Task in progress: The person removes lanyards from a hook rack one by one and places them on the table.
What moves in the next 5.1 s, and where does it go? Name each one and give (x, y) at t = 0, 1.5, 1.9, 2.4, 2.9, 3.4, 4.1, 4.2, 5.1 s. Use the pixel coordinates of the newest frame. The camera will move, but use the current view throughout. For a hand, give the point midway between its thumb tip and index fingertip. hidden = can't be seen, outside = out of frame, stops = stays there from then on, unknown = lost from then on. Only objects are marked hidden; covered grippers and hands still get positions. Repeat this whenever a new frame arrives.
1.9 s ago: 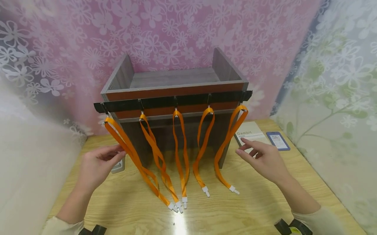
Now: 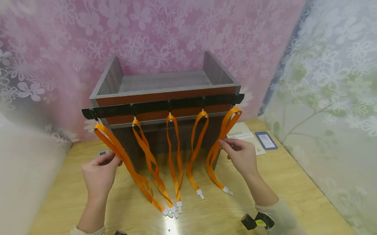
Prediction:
orange lanyard with white clip: (220, 142) (254, 145) (269, 145) (280, 152) (279, 157) (276, 171) (266, 179) (265, 180) (253, 179)
right hand: (224, 141) (273, 124) (290, 127) (300, 133) (299, 142) (287, 154) (281, 162) (280, 162) (272, 168)

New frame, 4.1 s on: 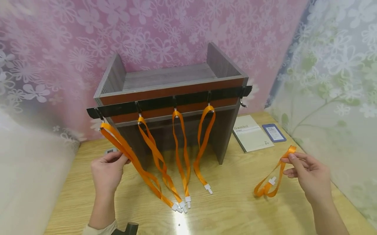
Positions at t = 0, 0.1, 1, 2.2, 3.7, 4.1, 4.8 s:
orange lanyard with white clip: (277, 174) (276, 175) (257, 173) (259, 163) stops
right hand: (291, 155) (290, 156) (281, 162) (279, 169) (267, 152) (259, 151) (239, 147)

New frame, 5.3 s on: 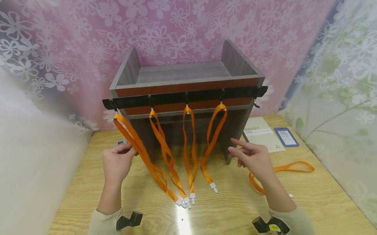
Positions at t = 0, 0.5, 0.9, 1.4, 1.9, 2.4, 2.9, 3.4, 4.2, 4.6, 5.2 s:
orange lanyard with white clip: (210, 147) (210, 147) (209, 145) (207, 144) (214, 140) (240, 128) (267, 127) (268, 138) (265, 163) (256, 174) (240, 180)
right hand: (234, 145) (223, 137) (214, 136) (210, 139) (219, 137) (243, 128) (278, 126) (286, 138) (280, 164) (273, 176) (260, 183)

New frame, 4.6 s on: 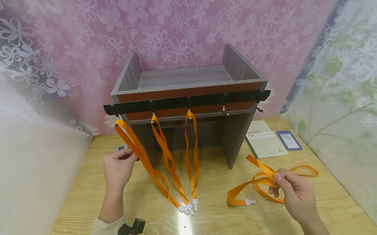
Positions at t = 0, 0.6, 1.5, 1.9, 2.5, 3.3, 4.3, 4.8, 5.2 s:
orange lanyard with white clip: (260, 179) (244, 185) (240, 188) (240, 188) (236, 187) stops
right hand: (277, 180) (263, 187) (254, 197) (254, 197) (255, 189) (249, 174) (225, 160) (213, 154) (202, 150)

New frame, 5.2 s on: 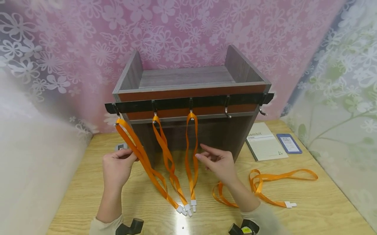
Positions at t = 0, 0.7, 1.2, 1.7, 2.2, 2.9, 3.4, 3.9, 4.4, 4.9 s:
orange lanyard with white clip: (191, 159) (189, 158) (188, 157) (206, 146) (207, 170) (209, 197) (212, 204) (197, 198) (210, 195) (205, 196)
right hand: (202, 151) (189, 150) (192, 151) (205, 150) (213, 151) (215, 174) (210, 185) (209, 182) (207, 176) (206, 178)

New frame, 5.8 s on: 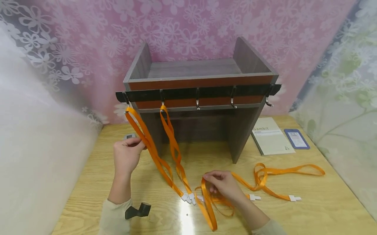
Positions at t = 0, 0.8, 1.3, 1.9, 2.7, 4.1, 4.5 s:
left hand: (151, 139) (150, 139) (150, 139) (150, 139) (150, 140) (156, 139) (166, 133)
right hand: (207, 177) (206, 171) (208, 158) (222, 148) (252, 138) (250, 130) (250, 131)

